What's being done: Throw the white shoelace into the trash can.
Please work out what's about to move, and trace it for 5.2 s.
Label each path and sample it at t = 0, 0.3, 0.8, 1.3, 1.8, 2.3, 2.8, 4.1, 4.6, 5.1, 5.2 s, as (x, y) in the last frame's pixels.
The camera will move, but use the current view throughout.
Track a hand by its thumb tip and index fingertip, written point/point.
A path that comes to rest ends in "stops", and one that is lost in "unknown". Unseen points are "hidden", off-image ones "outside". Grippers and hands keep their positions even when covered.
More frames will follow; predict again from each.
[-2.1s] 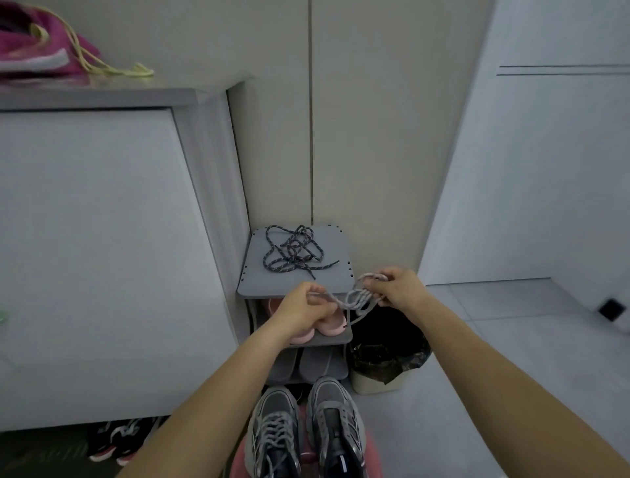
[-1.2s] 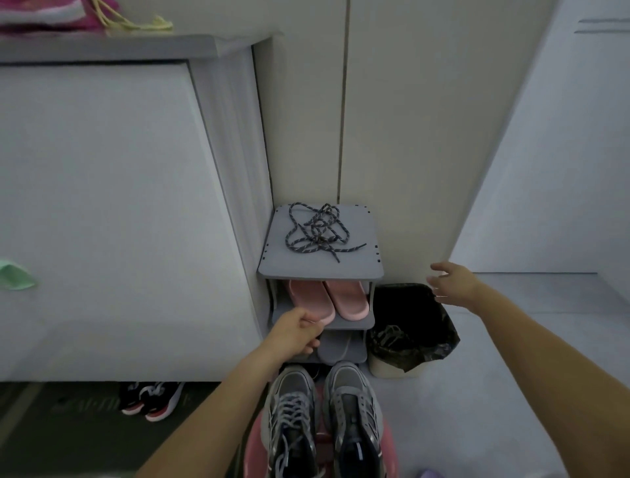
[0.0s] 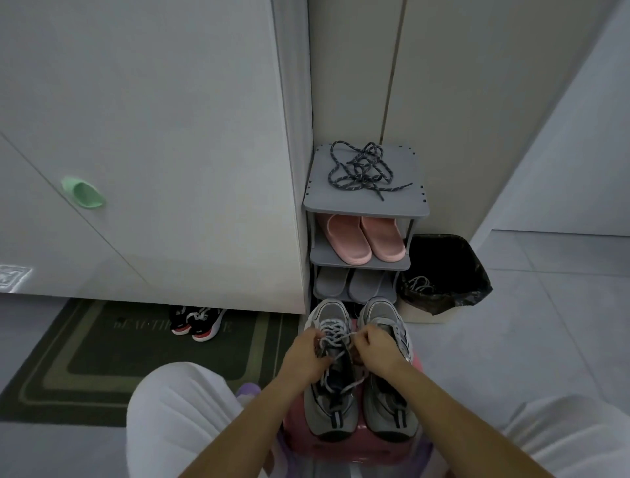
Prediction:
white shoelace: (336, 337) (335, 336) (338, 337) (341, 341) (350, 356) (350, 353) (354, 351) (347, 352) stops
left hand: (332, 355)/(323, 333) (329, 355)/(321, 333) (327, 356)/(323, 335) (331, 360)/(327, 342) (340, 380)/(336, 360) (339, 379)/(335, 358) (336, 378)/(334, 358) (327, 343)/(323, 351) (322, 352)/(321, 364) (324, 351)/(318, 365) (309, 338)/(312, 355)
right hand: (354, 335)/(358, 345) (356, 335)/(359, 345) (364, 338)/(365, 348) (359, 344)/(366, 354) (366, 363)/(374, 371) (365, 365)/(373, 380) (384, 353)/(382, 365) (359, 391)/(360, 375) stops

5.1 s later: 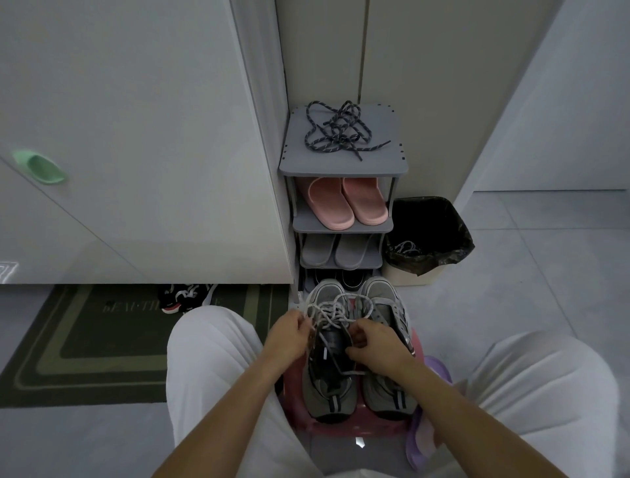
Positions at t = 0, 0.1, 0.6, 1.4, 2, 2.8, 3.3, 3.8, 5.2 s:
left hand: (309, 313)/(304, 327) (294, 302)/(298, 318) (306, 312)/(298, 326) (297, 301)/(295, 310) (311, 314)/(306, 324) (302, 315)/(307, 331) (310, 327)/(313, 301) (327, 329)/(317, 319) (327, 336)/(324, 312)
right hand: (348, 348)/(349, 335) (347, 349)/(348, 335) (346, 348)/(349, 335) (347, 347)/(349, 334) (347, 348)/(349, 336) (348, 349)/(349, 337) (349, 316)/(352, 313) (353, 313)/(360, 328) (344, 316)/(355, 333)

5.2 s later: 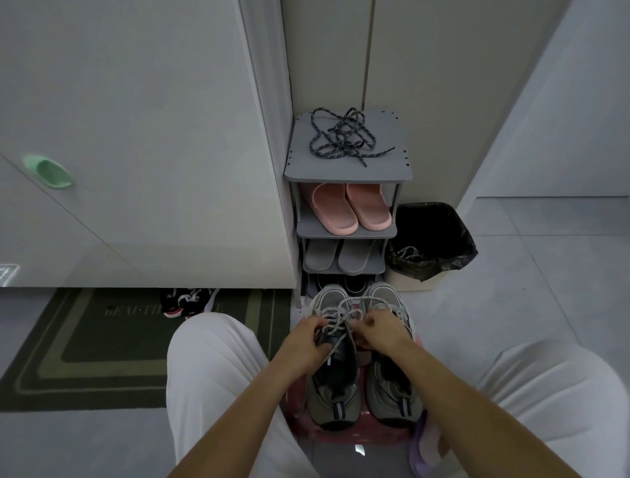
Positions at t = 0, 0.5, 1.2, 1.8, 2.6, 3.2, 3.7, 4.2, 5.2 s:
right hand: (348, 322)/(359, 339) (347, 324)/(360, 338) (355, 324)/(360, 334) (354, 330)/(356, 335) (348, 324)/(357, 334) (349, 315)/(357, 328) (375, 306)/(374, 312) (371, 316)/(373, 321) (359, 323)/(361, 334)

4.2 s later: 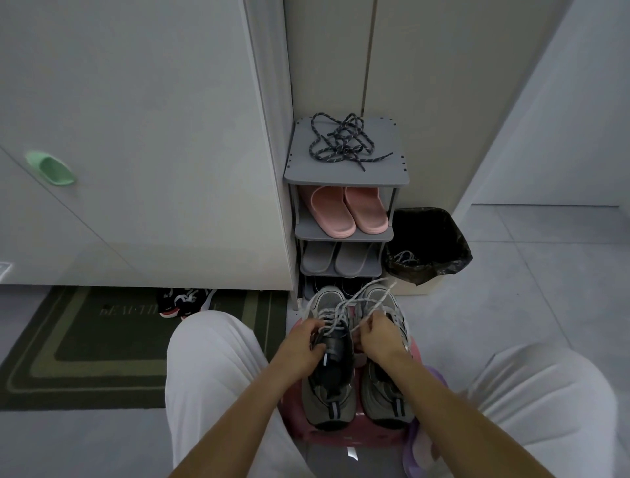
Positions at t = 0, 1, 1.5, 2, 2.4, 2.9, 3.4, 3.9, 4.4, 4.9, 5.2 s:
white shoelace: (348, 311) (344, 310) (342, 312) (341, 314) (341, 314) (339, 314) (337, 313) (334, 313) (332, 313) (333, 313) (324, 312)
left hand: (324, 341)/(325, 319) (323, 341)/(324, 319) (324, 328)/(320, 328) (313, 317)/(313, 327) (320, 325)/(317, 329) (323, 320)/(315, 332) (312, 305)/(308, 316) (300, 299)/(296, 311) (311, 316)/(302, 328) (321, 324)/(310, 336) (289, 291)/(286, 305)
right hand: (367, 317)/(368, 322) (355, 325)/(357, 335) (338, 349)/(345, 335) (343, 347)/(345, 334) stops

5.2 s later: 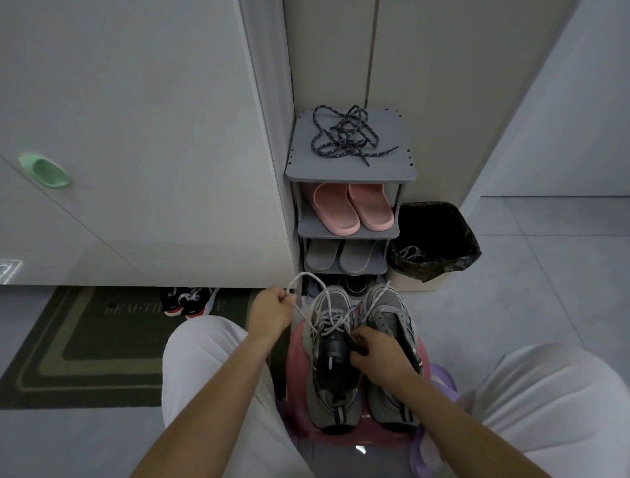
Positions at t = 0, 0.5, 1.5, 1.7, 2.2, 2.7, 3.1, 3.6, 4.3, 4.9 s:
white shoelace: (329, 313) (336, 315) (337, 317) (335, 317) (339, 319) (337, 318) (338, 319) (341, 319) (343, 317) (345, 315)
left hand: (293, 292)/(290, 306) (320, 334)/(321, 328) (322, 333)/(322, 324) (319, 340)/(315, 330) (335, 341)/(326, 315) (336, 332)/(318, 340) (339, 342)/(330, 314) (336, 342)/(329, 314) stops
right hand: (350, 350)/(350, 337) (351, 349)/(351, 337) (350, 349)/(352, 338) (348, 349)/(351, 339) (354, 327)/(352, 328) (349, 321)/(355, 332) (352, 311)/(357, 318) (360, 310)/(362, 318) (348, 323)/(358, 332) (353, 320)/(361, 333)

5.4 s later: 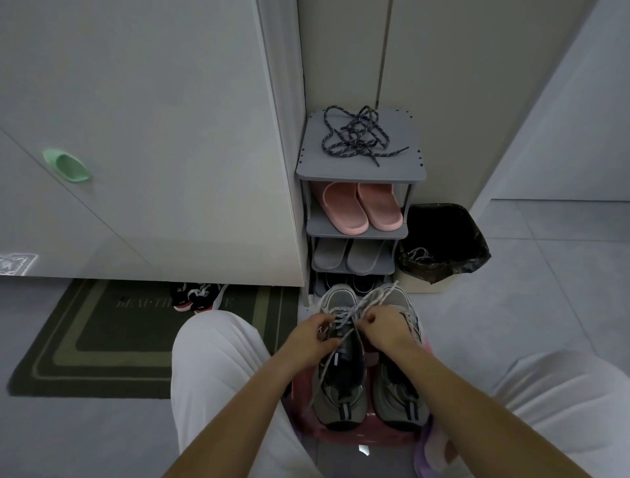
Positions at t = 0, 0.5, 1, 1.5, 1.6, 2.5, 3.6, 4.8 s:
white shoelace: (353, 312) (357, 308) (358, 308) (359, 305) (360, 305) (368, 302) (361, 306) (355, 306)
left hand: (340, 338)/(335, 313) (340, 338)/(336, 314) (340, 338)/(336, 313) (340, 338)/(335, 312) (340, 338)/(335, 312) (341, 339)/(335, 313) (330, 307)/(323, 316) (320, 292)/(316, 303)
right hand: (357, 317)/(368, 332) (373, 293)/(373, 305) (364, 315)/(366, 321) (357, 322)/(363, 331) (361, 322)/(361, 333) (385, 302)/(378, 307) (353, 344)/(352, 334) (356, 343)/(351, 333)

